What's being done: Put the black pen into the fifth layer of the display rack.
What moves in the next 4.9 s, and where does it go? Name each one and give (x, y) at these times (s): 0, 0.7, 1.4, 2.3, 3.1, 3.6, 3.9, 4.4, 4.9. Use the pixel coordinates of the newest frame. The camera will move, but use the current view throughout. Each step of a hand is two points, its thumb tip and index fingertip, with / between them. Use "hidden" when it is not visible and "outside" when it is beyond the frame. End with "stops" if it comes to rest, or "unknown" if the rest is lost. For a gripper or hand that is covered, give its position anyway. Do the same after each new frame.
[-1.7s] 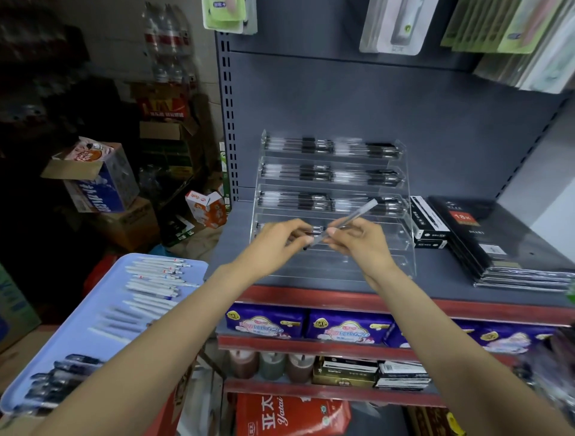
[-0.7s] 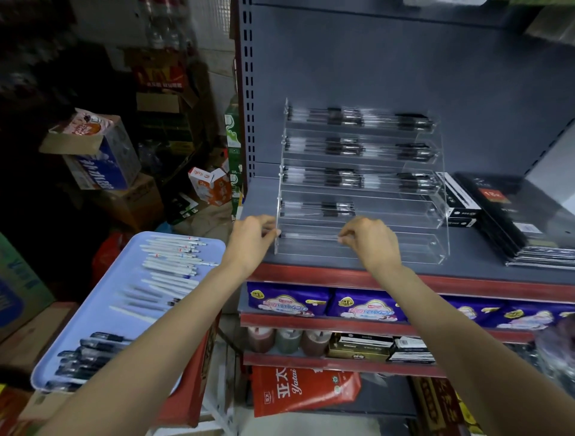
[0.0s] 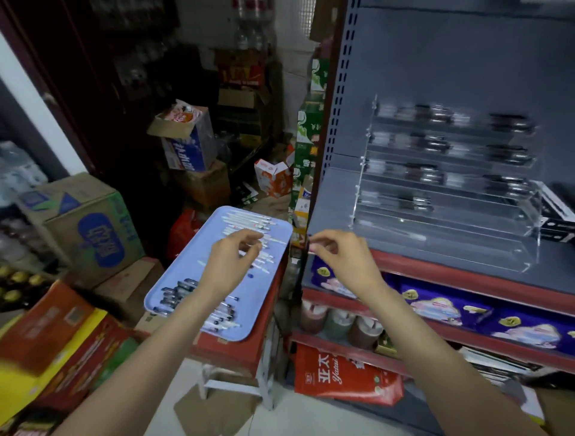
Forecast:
black gel pen: hidden hidden (197, 275) (343, 203) (401, 199) (388, 198) hidden hidden hidden
black gel pen: hidden hidden (190, 268) (333, 205) (381, 167) (380, 180) (394, 182) (389, 193) (384, 196)
left hand: (260, 243)/(263, 234) (172, 281)/(182, 281) (175, 258)/(177, 257) (341, 210)/(331, 219) (383, 168)/(386, 165) (383, 180)/(385, 177) (403, 182)/(405, 178) (359, 187)/(356, 171) (355, 186)/(352, 176)
right hand: (311, 245)/(308, 241) (211, 293)/(218, 284) (203, 278)/(206, 277) (346, 206)/(342, 195) (432, 202)/(426, 201) (420, 206)/(409, 206) (423, 183)/(418, 177) (423, 191)/(420, 189) (408, 194)/(406, 188)

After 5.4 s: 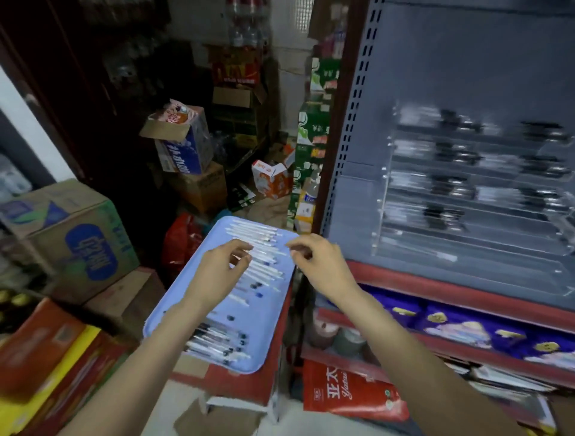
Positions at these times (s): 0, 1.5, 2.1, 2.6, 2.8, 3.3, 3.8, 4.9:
black gel pen: hidden hidden (206, 285) (331, 234) (392, 213) (437, 208) (417, 215) hidden
black gel pen: hidden (183, 329) (193, 287) (325, 233) (388, 215) (388, 184) (409, 198) (416, 215)
left hand: (250, 254)/(255, 247) (162, 319)/(166, 315) (180, 271)/(182, 274) (339, 218)/(332, 232) (403, 218)/(392, 230) (395, 183)/(391, 182) (409, 196)/(410, 193) (381, 203)/(372, 195)
right hand: (294, 250)/(285, 243) (224, 327)/(226, 324) (208, 297)/(211, 294) (326, 251)/(330, 250) (424, 215)/(423, 197) (473, 207)/(474, 204) (449, 219)/(447, 217) (455, 221)/(446, 217)

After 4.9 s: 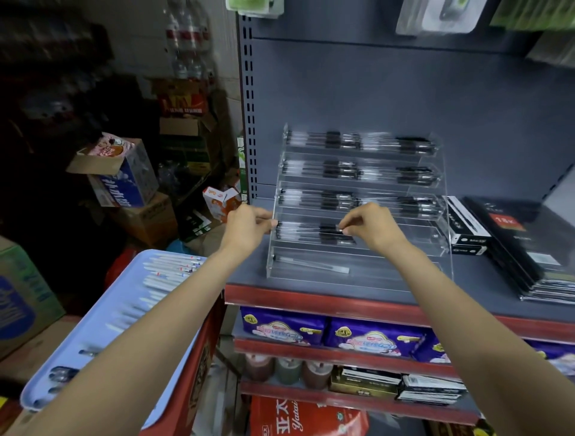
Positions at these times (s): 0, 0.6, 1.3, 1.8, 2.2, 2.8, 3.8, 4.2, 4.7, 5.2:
black gel pen: hidden hidden hidden hidden (126, 360) (121, 355) (351, 235) (403, 230) (390, 235) (400, 235)
black gel pen: hidden hidden hidden hidden (82, 373) (92, 366) (268, 225) (349, 209) (362, 216) (410, 226)
left hand: (275, 219)/(270, 212) (272, 216)/(270, 211) (60, 339)/(75, 335) (41, 372)/(67, 363) (51, 366)/(76, 357) (64, 352)/(71, 351) (287, 228)/(297, 213) (356, 212)/(362, 206) (364, 220)/(366, 215) (380, 227)/(383, 223)
right hand: (346, 229)/(340, 227) (336, 222)/(330, 221) (124, 335)/(124, 330) (114, 379)/(112, 378) (117, 362)/(118, 363) (105, 360)/(112, 349) (371, 223)/(392, 214) (423, 230)/(422, 227) (418, 231)/(412, 229) (440, 225)/(435, 220)

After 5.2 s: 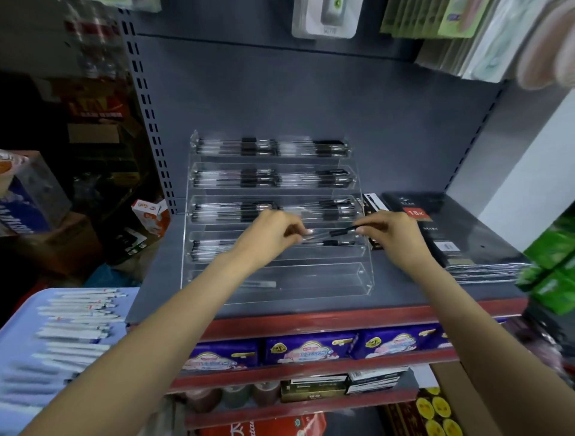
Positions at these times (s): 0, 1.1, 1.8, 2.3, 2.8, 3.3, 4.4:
black gel pen: (329, 234) (323, 243) (313, 248) hidden hidden hidden hidden
black gel pen: hidden hidden outside outside outside outside (315, 267)
black gel pen: hidden hidden outside outside outside outside (272, 263)
left hand: (302, 237)/(305, 231) (310, 247)/(314, 237) (186, 277)/(196, 265) outside outside outside (297, 274)/(283, 277)
right hand: (357, 228)/(353, 223) (347, 247)/(345, 246) (218, 274)/(213, 263) outside (23, 433)/(28, 419) outside (346, 266)/(343, 261)

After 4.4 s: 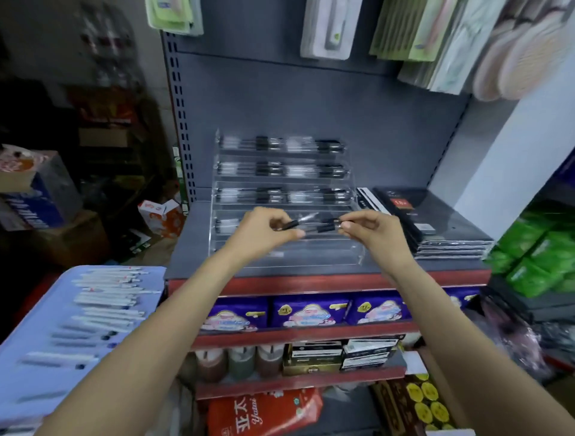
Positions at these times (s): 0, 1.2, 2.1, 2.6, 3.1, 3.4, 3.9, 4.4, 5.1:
black gel pen: (286, 226) (307, 212) (322, 219) (324, 221) hidden hidden hidden hidden hidden
left hand: (305, 233)/(294, 236) (324, 215)/(319, 207) (301, 218)/(306, 216) (304, 218)/(308, 222) (279, 224)/(285, 221) (135, 287)/(142, 286) outside outside outside
right hand: (342, 228)/(340, 222) (334, 207)/(331, 205) (349, 220)/(344, 214) (348, 223)/(347, 224) (311, 223)/(305, 220) (175, 284)/(170, 282) (34, 424)/(43, 413) (52, 409)/(53, 409) (21, 399)/(20, 400)

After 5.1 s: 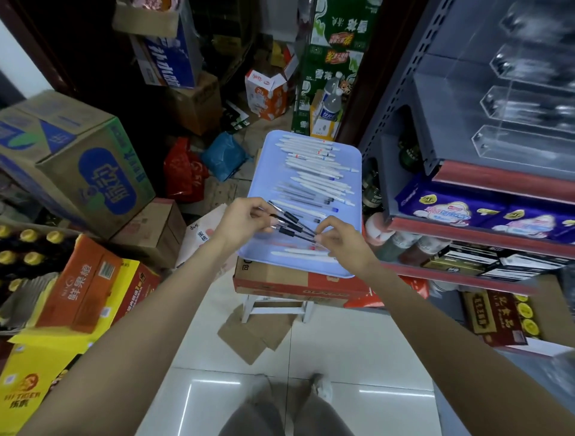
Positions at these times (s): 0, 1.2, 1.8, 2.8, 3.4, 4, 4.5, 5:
black gel pen: (296, 219) outside outside outside hidden hidden hidden hidden
black gel pen: (297, 228) outside outside outside outside outside hidden hidden
black gel pen: (296, 235) outside outside outside outside outside outside outside
left hand: (273, 221)/(276, 217) outside outside outside outside outside outside outside
right hand: (316, 235)/(316, 236) outside outside outside outside outside outside outside

